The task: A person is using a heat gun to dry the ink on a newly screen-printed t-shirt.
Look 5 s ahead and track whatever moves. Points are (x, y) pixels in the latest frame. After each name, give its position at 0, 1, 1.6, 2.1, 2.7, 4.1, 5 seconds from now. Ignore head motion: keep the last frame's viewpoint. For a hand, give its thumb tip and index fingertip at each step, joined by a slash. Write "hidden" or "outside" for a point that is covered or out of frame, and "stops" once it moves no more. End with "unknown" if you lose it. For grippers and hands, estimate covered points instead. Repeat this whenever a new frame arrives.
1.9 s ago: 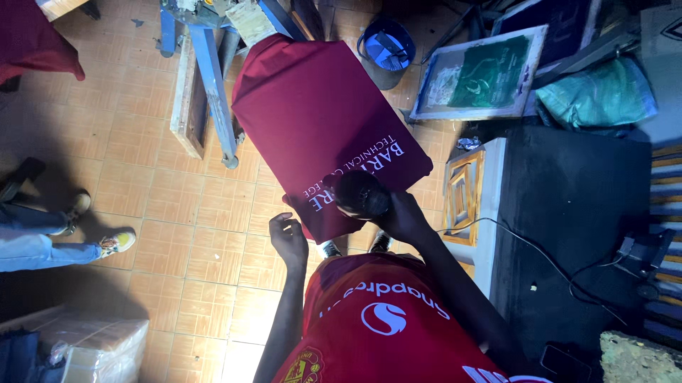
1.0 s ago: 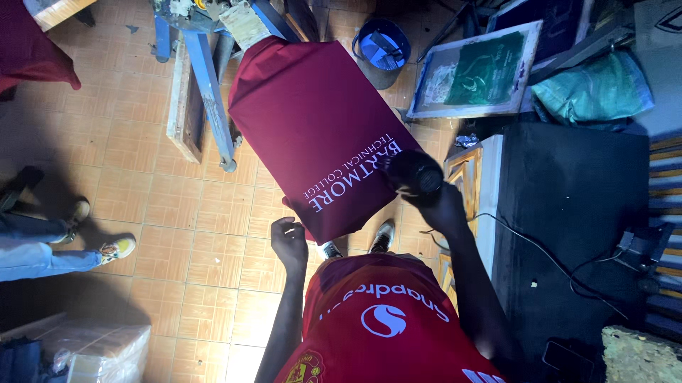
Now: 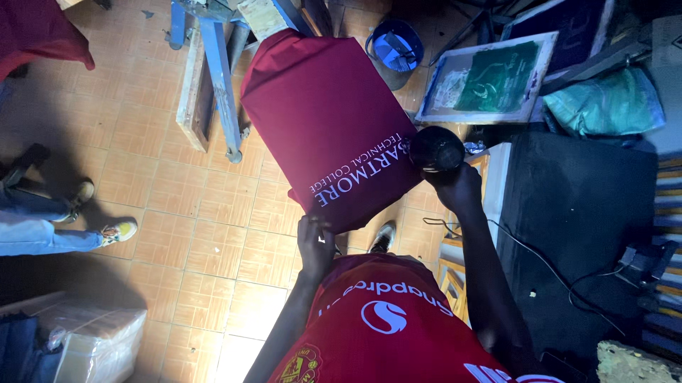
black hair dryer: (436, 152) (410, 155) (372, 201) (447, 174) (494, 162) (414, 174) (395, 164)
maroon printed t-shirt: (328, 128) (328, 131) (267, 160) (135, 164) (65, 98) (36, 24) (36, 24)
maroon printed t-shirt: hidden hidden hidden (465, 18) (400, 80) (315, 137) (320, 140)
maroon printed t-shirt: (37, 34) (38, 37) outside hidden hidden hidden hidden
left hand: (324, 225)/(328, 229) (310, 227)/(309, 220) (307, 214)/(310, 209) (328, 215)/(334, 209) (353, 206)/(356, 200) (295, 209)/(270, 193) (289, 213)/(273, 200)
right hand: (419, 171)/(438, 175) (401, 178)/(420, 174) (379, 209)/(379, 211) (411, 200)/(416, 192) (456, 176)/(461, 179) (406, 191)/(423, 192) (391, 187)/(402, 181)

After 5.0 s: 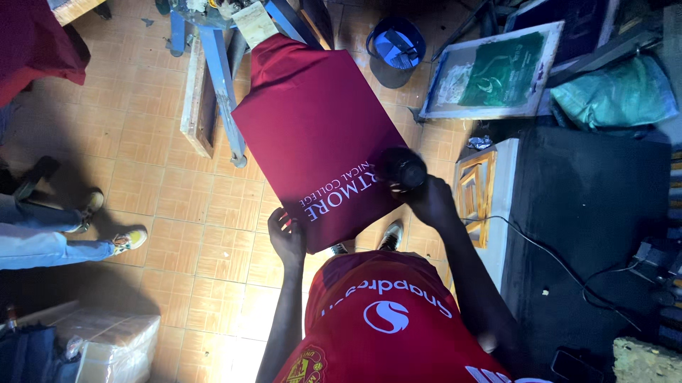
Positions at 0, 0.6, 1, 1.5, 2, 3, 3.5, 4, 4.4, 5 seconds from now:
black hair dryer: (401, 170) (322, 219) (378, 187) (385, 198) (397, 189) (315, 238) (352, 201) (363, 228) (362, 204) (392, 214)
rotating screen-printing carousel: (195, 5) (178, 6) stops
left hand: (296, 222)/(279, 210) (288, 226)/(281, 213) (288, 227)/(283, 216) (281, 227)/(284, 222) (291, 233)/(287, 226) (281, 244)/(283, 240) (292, 257)/(292, 256) (297, 250)/(292, 248) (298, 260)/(289, 270) (293, 265)/(290, 256)
right hand: (398, 195)/(409, 187) (337, 230)/(346, 229) (378, 203)/(391, 205) (385, 217)/(397, 217) (391, 206)/(408, 208) (327, 258)/(334, 251) (354, 229)/(368, 216) (359, 239)/(369, 248) (364, 226)/(374, 220) (382, 238)/(386, 238)

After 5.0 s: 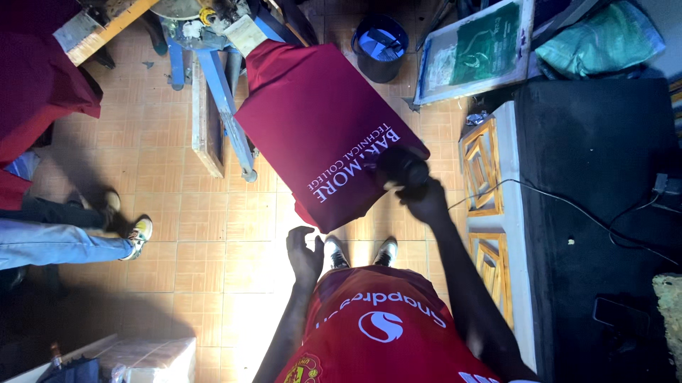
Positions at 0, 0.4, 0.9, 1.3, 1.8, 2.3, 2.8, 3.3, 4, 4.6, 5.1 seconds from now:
black hair dryer: (403, 169) (341, 200) (402, 185) (421, 187) (422, 146) (415, 102) (337, 177) (408, 119) (353, 184) (404, 148) (375, 166)
maroon printed t-shirt: (37, 96) (24, 59) (25, 40) hidden hidden hidden hidden hidden hidden hidden hidden
maroon printed t-shirt: (325, 133) (258, 171) (139, 194) (73, 170) (51, 112) (36, 99) (31, 76) stops
maroon printed t-shirt with loose thread: hidden hidden (412, 3) (402, 45) (353, 112) (339, 121) (333, 129) stops
rotating screen-printing carousel: (179, 9) (175, 10) outside outside outside outside stops
left hand: (318, 238)/(314, 229) (314, 245)/(317, 242) (330, 218)/(332, 215) (351, 218)/(354, 214) (355, 227)/(353, 213) (351, 233)/(349, 219) (334, 225)/(332, 219) (326, 232)/(320, 222) (326, 230)/(324, 228) (366, 247)/(371, 249) (354, 211)/(350, 209)
right hand: (398, 193)/(401, 194) (349, 217)/(360, 210) (375, 205)/(386, 209) (397, 185)/(412, 172) (415, 157)/(421, 167) (409, 128)/(418, 121) (329, 188)/(343, 175) (401, 140)/(413, 142) (365, 190)/(369, 196) (399, 170)/(409, 171) (371, 181)/(386, 182)

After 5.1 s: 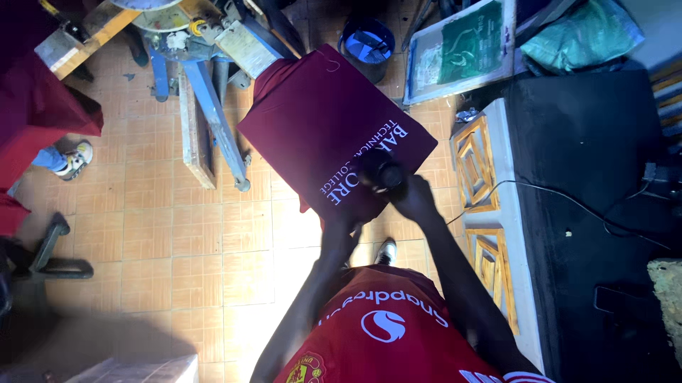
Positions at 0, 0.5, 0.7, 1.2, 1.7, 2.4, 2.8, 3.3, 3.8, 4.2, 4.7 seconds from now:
black hair dryer: (383, 173) (381, 179) (353, 194) (412, 157) (363, 194) (411, 170) (359, 216) (408, 152) (375, 202) (389, 168) (413, 177)
maroon printed t-shirt: (34, 117) (34, 117) (34, 117) (34, 117) (34, 117) (34, 117) (34, 117) (34, 117) (34, 117) (64, 64) (85, 16)
maroon printed t-shirt with loose thread: (335, 136) (335, 136) (335, 136) (335, 136) (335, 136) (335, 136) (335, 136) (335, 136) (335, 136) (288, 172) (158, 209)
rotating screen-printing carousel: (156, 13) (156, 13) (156, 13) (156, 13) (156, 13) (156, 13) (156, 13) (156, 13) (156, 13) outside (169, 2)
left hand: (363, 220)/(358, 218) (318, 194)/(288, 180) (309, 191)/(289, 175) (309, 193)/(302, 179) (302, 202)/(296, 187) (302, 206)/(301, 190) (303, 204)/(302, 189) (316, 206)/(307, 192) (306, 208)/(303, 193) (296, 216)/(295, 214) (327, 198)/(325, 205)
right hand: (380, 190)/(394, 189) (383, 198)/(391, 192) (360, 206)/(366, 205) (405, 166)/(423, 174) (374, 209)/(381, 206) (408, 187)/(410, 190) (373, 234)/(380, 224) (409, 171)/(417, 169) (383, 215)/(390, 211) (387, 187)/(401, 185) (384, 194)/(385, 196)

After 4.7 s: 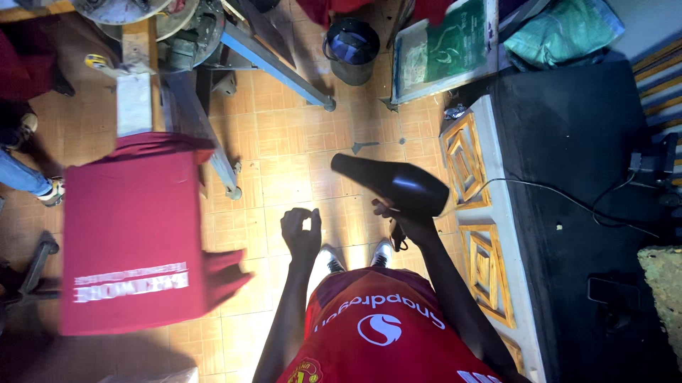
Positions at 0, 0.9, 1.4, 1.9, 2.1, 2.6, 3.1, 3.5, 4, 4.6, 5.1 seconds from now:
black hair dryer: (400, 185) (411, 173) (420, 122) (341, 203) (356, 183) (394, 155) (370, 175) (408, 156) (353, 217) (406, 154) (335, 218)
maroon printed t-shirt with loose thread: (139, 234) (24, 173) (7, 153) (13, 146) stops
maroon printed t-shirt: (373, 9) (334, 118) (320, 134) (316, 144) stops
rotating screen-printing carousel: (136, 21) (134, 22) (127, 28) stops
left hand: (315, 209)/(313, 217) (359, 198)/(324, 164) (353, 211)/(314, 172) (332, 215)/(291, 186) (331, 217)/(288, 186) (300, 206)/(283, 196) (287, 199)/(283, 186) (289, 199)/(288, 187) (282, 196)/(284, 185) (280, 200)/(282, 191) (279, 203)/(281, 195)
right hand: (372, 204)/(373, 204) (409, 195)/(415, 192) (407, 149)/(421, 139) (354, 210)/(359, 200) (356, 180)/(362, 186) (388, 179)/(398, 172) (381, 194)/(385, 190) (398, 175)/(416, 177) (359, 231)/(368, 229) (395, 166)/(411, 170) (346, 232)/(355, 224)

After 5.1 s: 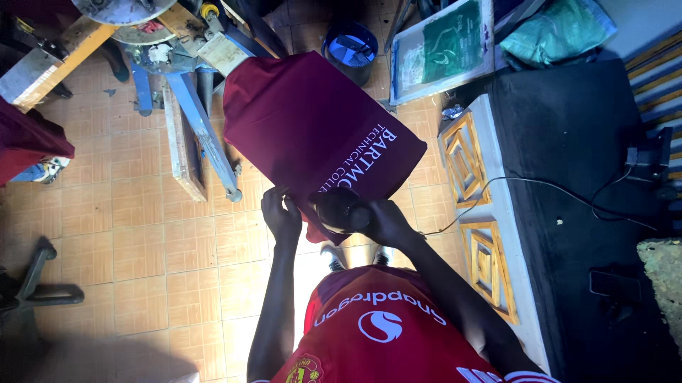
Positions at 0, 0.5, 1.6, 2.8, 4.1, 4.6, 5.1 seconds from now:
black hair dryer: (343, 211) (404, 133) (375, 150) (403, 167) (437, 171) (396, 188) (420, 129)
maroon printed t-shirt: hidden hidden hidden hidden (372, 64) (349, 113) (331, 123)
maroon printed t-shirt: (319, 143) (319, 143) (319, 143) (316, 147) (45, 211) (27, 161) (27, 141)
rotating screen-printing carousel: (132, 21) (132, 21) (132, 21) (131, 18) (141, 9) (138, 12) (136, 17)
left hand: (286, 197)/(289, 189) (293, 202)/(292, 194) (302, 206)/(298, 195) (302, 202)/(302, 196) (340, 198)/(340, 187) (333, 197)/(327, 181) (346, 196)/(327, 173)
right hand: (355, 225)/(362, 217) (397, 164)/(405, 164) (369, 172)/(387, 148) (397, 186)/(413, 184) (408, 192)/(412, 188) (390, 211)/(405, 201) (417, 155)/(424, 157)

